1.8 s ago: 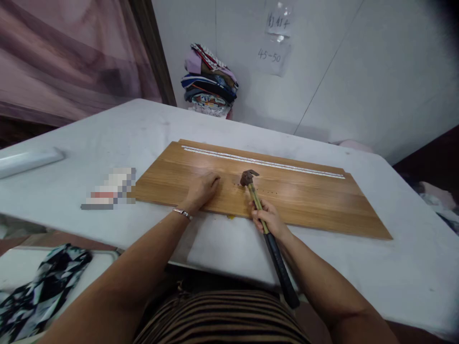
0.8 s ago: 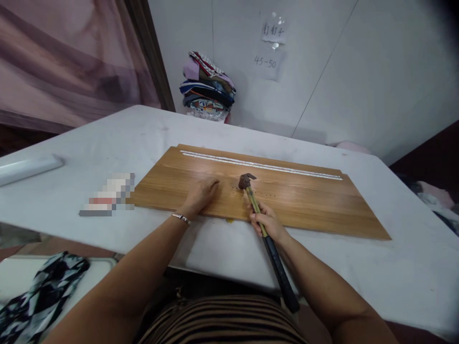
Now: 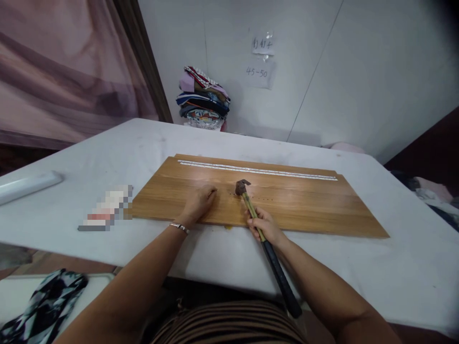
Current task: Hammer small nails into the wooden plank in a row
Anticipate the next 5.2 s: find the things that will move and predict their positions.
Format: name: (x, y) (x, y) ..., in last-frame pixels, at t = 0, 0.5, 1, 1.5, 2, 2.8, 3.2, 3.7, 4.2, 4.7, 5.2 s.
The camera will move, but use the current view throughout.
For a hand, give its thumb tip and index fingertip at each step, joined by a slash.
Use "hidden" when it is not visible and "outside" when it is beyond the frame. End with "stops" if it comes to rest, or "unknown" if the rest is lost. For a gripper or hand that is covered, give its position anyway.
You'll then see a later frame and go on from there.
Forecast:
claw hammer with yellow and black handle: (264, 243) (264, 241) (264, 242) (268, 238) (270, 236) (268, 237) (267, 241) (266, 241) (268, 243) stops
small metal nail: hidden hidden hidden (226, 190) (242, 190) (243, 193) stops
left hand: (215, 192)/(217, 192) (214, 193)/(217, 191) (214, 193)/(216, 191) (224, 190)/(227, 190) (241, 190)/(242, 195) (243, 194)/(243, 196) (244, 194)/(244, 197) (240, 196)/(241, 195) (226, 196)/(225, 198) stops
right hand: (249, 221)/(247, 215) (248, 221)/(246, 215) (249, 221)/(247, 214) (257, 212)/(255, 206) (257, 210)/(257, 204) (256, 212)/(254, 206) (255, 215)/(254, 209) (253, 217)/(252, 212) stops

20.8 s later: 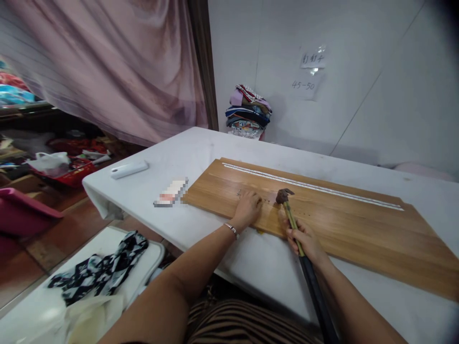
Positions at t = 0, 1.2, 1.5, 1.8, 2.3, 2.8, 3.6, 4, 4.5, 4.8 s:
left hand: (261, 202)/(262, 204) (263, 201)/(260, 206) (263, 203)/(259, 209) (263, 202)/(259, 209) (246, 189)/(247, 189) (240, 188)/(239, 190) (239, 191)/(239, 192) (238, 189)/(238, 189) stops

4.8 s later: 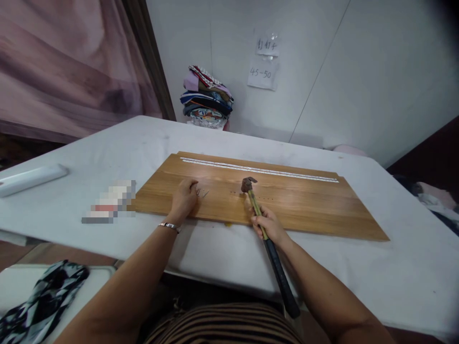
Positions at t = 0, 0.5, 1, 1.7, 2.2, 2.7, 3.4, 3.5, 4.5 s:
small metal nail: hidden hidden hidden hidden (196, 188) (199, 188) (199, 187) (201, 186) (250, 191)
left hand: (195, 186)/(199, 183) (194, 187)/(198, 184) (192, 186)/(195, 182) (195, 187)/(199, 184) (197, 188)/(198, 188) (199, 187)/(200, 187) (200, 187)/(201, 187) (202, 187)/(202, 184) (249, 191)/(249, 182)
right hand: (253, 218)/(250, 213) (253, 219)/(251, 213) (253, 218)/(251, 212) (253, 218)/(251, 213) (253, 219)/(251, 213) (253, 218)/(251, 212) (254, 218)/(252, 212) (253, 218)/(252, 212) (262, 210)/(261, 203)

